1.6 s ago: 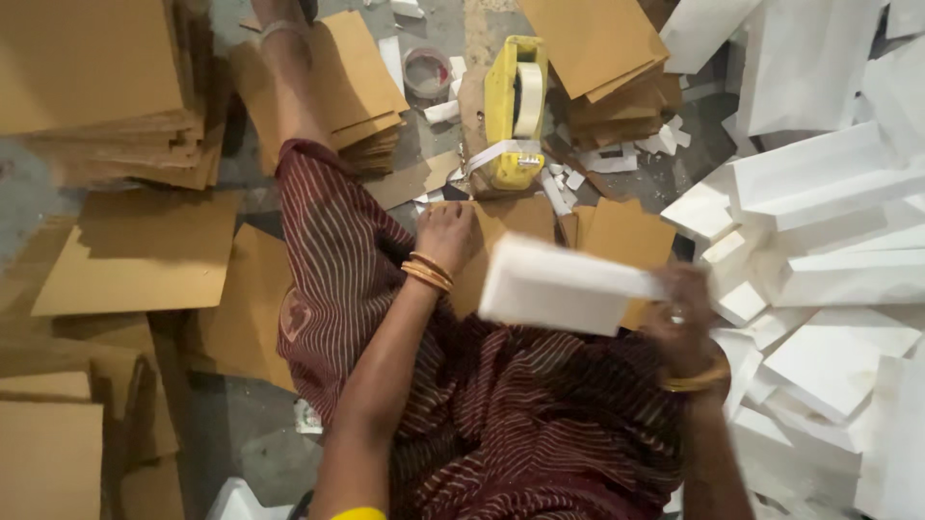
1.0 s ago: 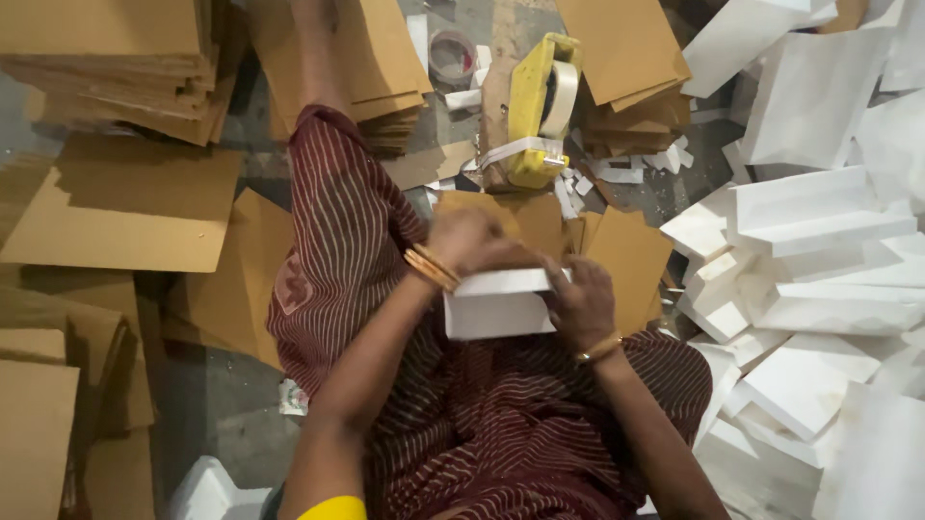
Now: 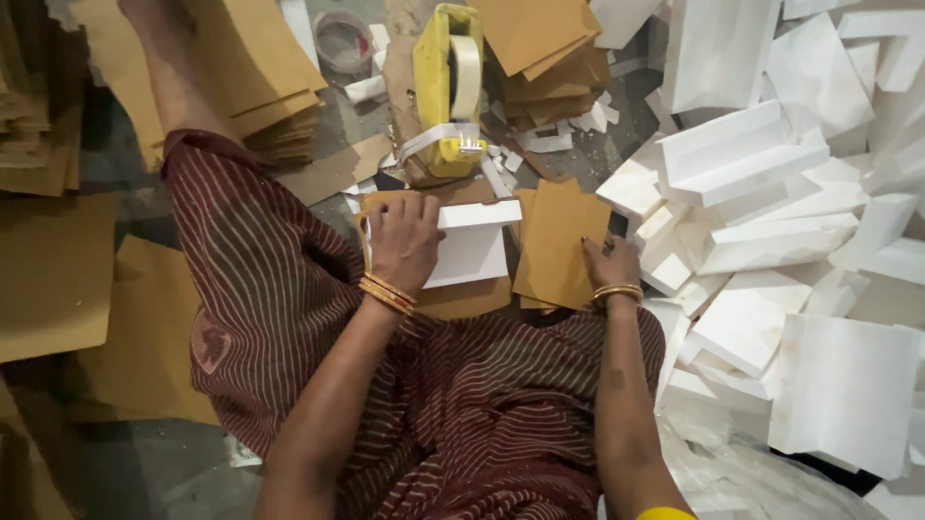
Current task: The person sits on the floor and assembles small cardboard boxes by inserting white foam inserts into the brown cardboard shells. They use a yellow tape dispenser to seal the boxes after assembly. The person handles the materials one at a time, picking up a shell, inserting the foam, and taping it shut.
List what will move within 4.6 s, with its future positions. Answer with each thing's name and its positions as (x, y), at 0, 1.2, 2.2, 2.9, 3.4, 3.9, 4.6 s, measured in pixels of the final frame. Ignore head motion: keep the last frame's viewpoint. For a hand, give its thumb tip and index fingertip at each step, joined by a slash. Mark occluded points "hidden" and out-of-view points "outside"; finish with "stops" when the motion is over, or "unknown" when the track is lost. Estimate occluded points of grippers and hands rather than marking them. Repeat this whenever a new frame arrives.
white L-shaped foam insert: (457, 238) (459, 238) (451, 216) (443, 207) (436, 191) (427, 183) (407, 194)
small brown cardboard sheet: (561, 246) (558, 214) (444, 259) (447, 248) (431, 233) (426, 226) (422, 232)
left hand: (443, 236)/(432, 209) (434, 231)/(430, 192) (434, 224)/(424, 204) (404, 226)/(405, 200) (389, 211)/(372, 177) (399, 205)/(355, 176) (414, 211)/(395, 177)
right hand: (583, 239)/(603, 234) (568, 249)/(555, 229) (420, 297)/(424, 252) (502, 226)/(530, 189) (468, 214)/(480, 173) (460, 203)/(479, 166) (433, 211)/(444, 177)

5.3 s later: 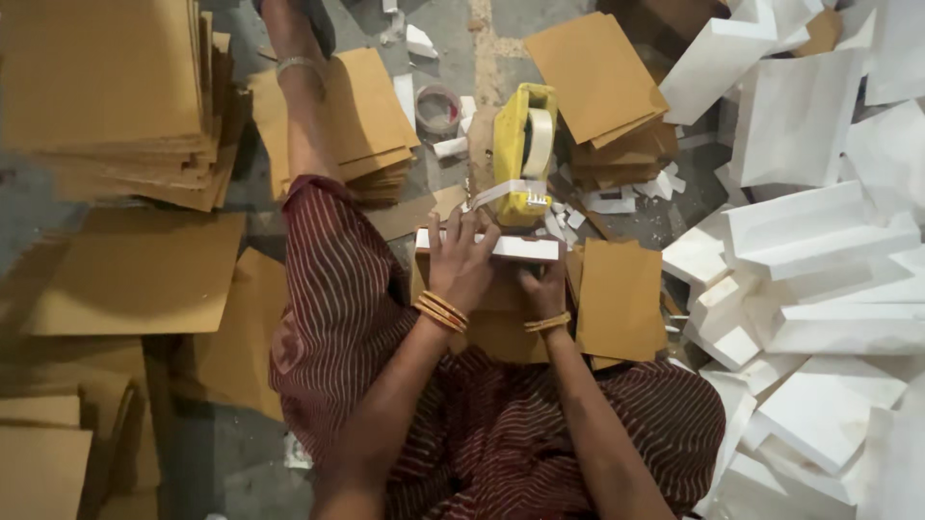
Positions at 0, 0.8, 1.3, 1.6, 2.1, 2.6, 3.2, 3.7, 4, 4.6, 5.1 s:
white L-shaped foam insert: (494, 247) (492, 244) (501, 249) (499, 245) (499, 249) (498, 251) (508, 266) (528, 266) (531, 265) (570, 261) (566, 262)
small brown cardboard sheet: (499, 283) (501, 284) (504, 287) (505, 284) (506, 289) (507, 288) (510, 304) (523, 304) (532, 301) (565, 299) (556, 298)
left hand: (478, 256)/(489, 223) (476, 248)/(479, 220) (482, 254)/(486, 224) (477, 251)/(484, 228) (472, 255)/(486, 227) (476, 257)/(489, 237) (489, 267)/(503, 243) (480, 267)/(495, 244) (496, 274)/(499, 250) (507, 264)/(514, 238) (507, 270)/(512, 240)
right hand: (521, 268)/(535, 239) (538, 267)/(535, 266) (536, 268)/(537, 273) (541, 271)/(546, 270) (555, 245)/(550, 238) (540, 225)/(527, 231) (543, 256)/(542, 250) (577, 296)/(579, 263) (556, 198)/(550, 194) (524, 281)/(520, 278) (533, 280)/(539, 277)

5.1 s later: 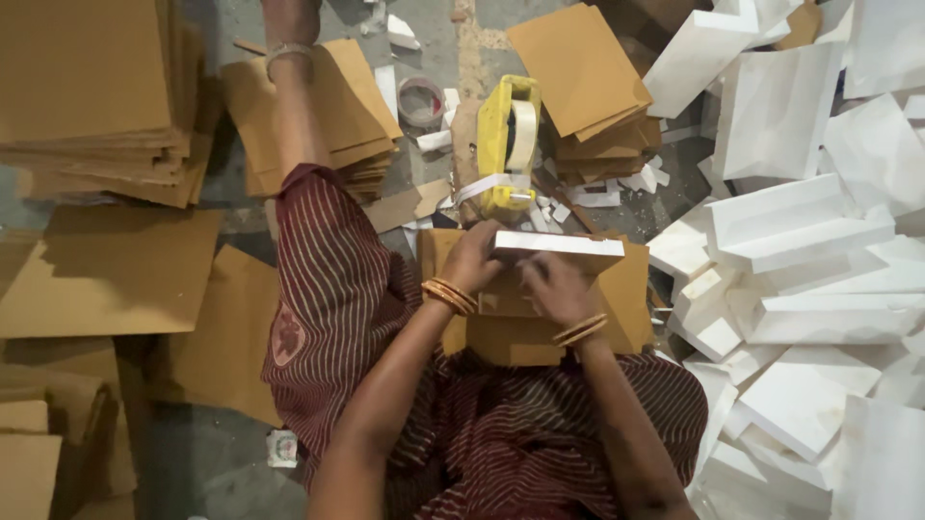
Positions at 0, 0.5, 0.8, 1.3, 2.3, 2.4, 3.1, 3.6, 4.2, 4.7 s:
white L-shaped foam insert: (558, 247) (550, 245) (556, 254) (564, 257) (494, 239) (496, 238) (501, 237) (496, 235) (506, 260) (530, 259)
small brown cardboard sheet: (549, 283) (542, 287) (545, 291) (548, 295) (500, 277) (501, 276) (500, 278) (498, 273) (504, 298) (520, 297)
left hand: (500, 256)/(503, 226) (497, 259)/(497, 234) (497, 261)/(499, 240) (513, 264)/(511, 225) (487, 247)/(491, 224) (486, 246)/(491, 221) (484, 243)/(494, 222) (482, 245)/(495, 217) (501, 264)/(516, 245) (470, 252)/(484, 232)
right hand: (525, 266)/(531, 263) (524, 223)/(516, 219) (530, 235)/(540, 235) (559, 267)/(562, 238) (541, 173)/(531, 176) (538, 184)/(532, 189) (536, 258)/(541, 253) (532, 211)/(525, 216) (555, 246)/(554, 229) (584, 277)/(578, 239)

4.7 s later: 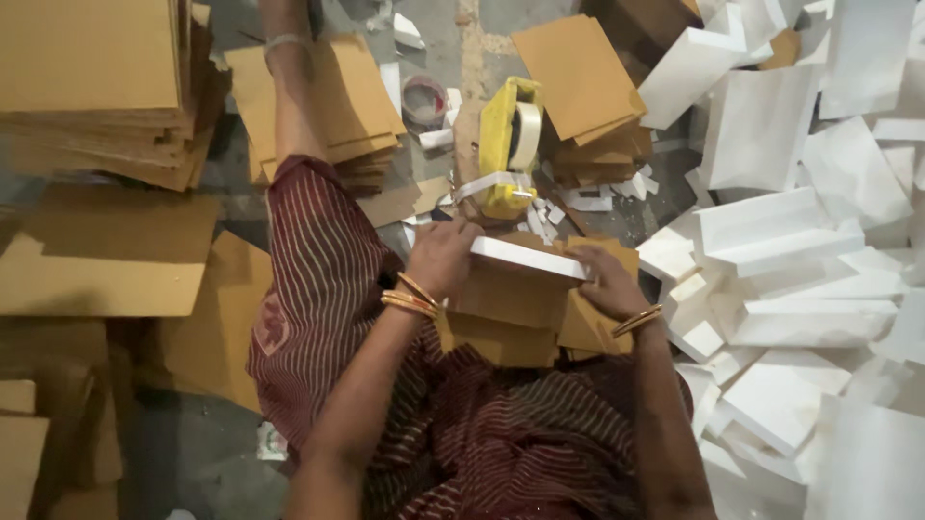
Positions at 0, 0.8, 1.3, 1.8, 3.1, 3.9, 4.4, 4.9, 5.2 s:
white L-shaped foam insert: (520, 259) (548, 245) (549, 241) (539, 247) (546, 266) (304, 115) hidden hidden hidden
white L-shaped foam insert: (776, 234) (776, 234) (776, 234) (776, 234) (776, 234) (776, 234) (776, 234) (780, 233) (702, 283)
small brown cardboard sheet: (510, 296) (545, 283) (539, 278) (529, 285) (528, 300) hidden hidden hidden hidden
folded brown cardboard shell: hidden hidden hidden hidden (535, 243) (282, 295) hidden hidden hidden
left hand: (463, 252)/(477, 232) (487, 246)/(492, 221) (485, 258)/(492, 225) (478, 253)/(483, 236) (505, 272)/(505, 225) (467, 265)/(465, 241) (465, 282)/(468, 245) (457, 262)/(454, 242) (453, 262)/(451, 244)
right hand: (571, 278)/(566, 241) (500, 263)/(495, 261) (517, 259)/(515, 260) (506, 227)/(502, 227) (550, 288)/(551, 252) (522, 307)/(527, 287) (686, 253)/(713, 243) (763, 269)/(830, 276) (692, 327)/(735, 312)

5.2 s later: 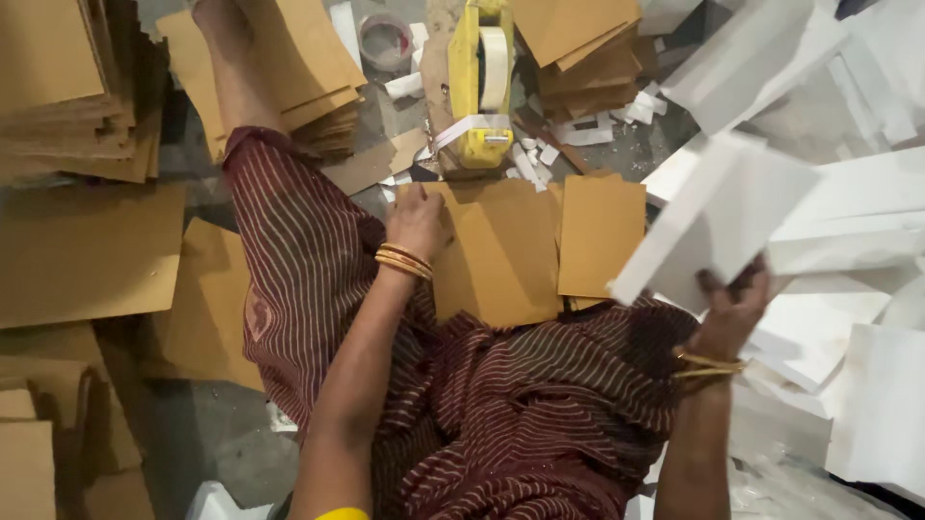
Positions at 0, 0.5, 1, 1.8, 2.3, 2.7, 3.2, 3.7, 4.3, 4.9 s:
white L-shaped foam insert: (711, 224) (584, 257) (561, 265) (557, 264) (521, 252) (508, 250) (485, 230) (436, 227) (459, 246) (469, 246)
folded brown cardboard shell: (491, 253) (491, 253) (482, 251) (475, 244) (473, 238) (554, 260) hidden hidden hidden hidden
left hand: (442, 225)/(436, 206) (445, 227)/(441, 207) (471, 230)/(469, 201) (464, 257)/(454, 247) (488, 253)/(476, 240) (480, 266)/(462, 233) (442, 236)/(429, 190) (432, 208)/(420, 165) (463, 231)/(458, 192) (475, 228)/(469, 197)
right hand: (705, 271)/(755, 249) (624, 294)/(647, 263) (577, 297)/(599, 275) (572, 295)/(596, 271) (545, 272)/(562, 249) (534, 255)/(551, 236) (572, 211)/(545, 197) (483, 244)/(493, 239) (479, 225)/(515, 166) (493, 218)/(520, 171)

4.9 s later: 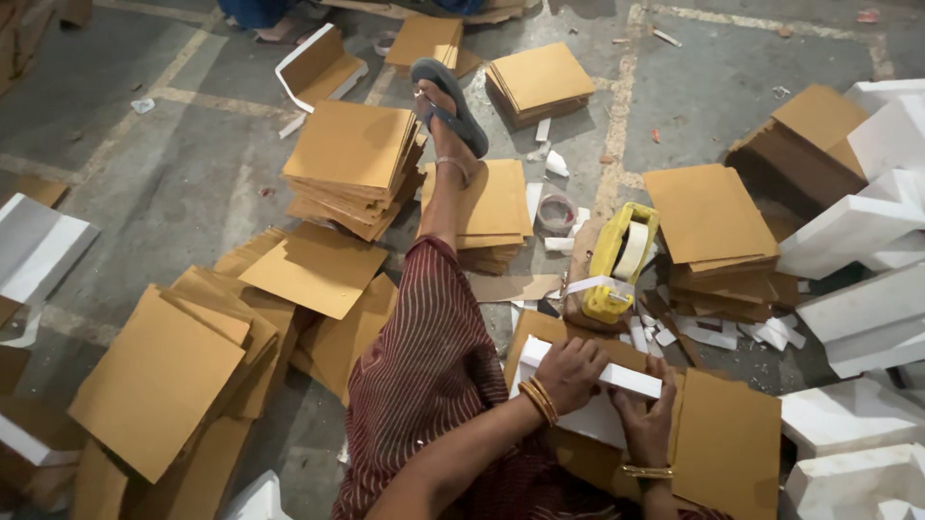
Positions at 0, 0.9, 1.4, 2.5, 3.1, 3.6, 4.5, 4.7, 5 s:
white L-shaped foam insert: (590, 391) (580, 384) (595, 385) (562, 372) (566, 379) (573, 385) (571, 375) stops
small brown cardboard sheet: (727, 445) (727, 445) (727, 445) (727, 445) (727, 445) (712, 431) (695, 382) (642, 399) (633, 397)
left hand: (598, 389)/(602, 360) (544, 360)/(536, 320) (559, 367)/(546, 329) (562, 365)/(560, 340) (572, 377)/(564, 346) (578, 382)/(571, 350) (573, 368)/(564, 344) stops
right hand: (617, 388)/(654, 359) (627, 381)/(648, 359) (641, 384)/(649, 370) (601, 369)/(609, 354) (653, 301)/(648, 309) (730, 444)/(761, 434) (735, 434)/(753, 421) (672, 449)/(683, 423) (665, 450)/(673, 426)

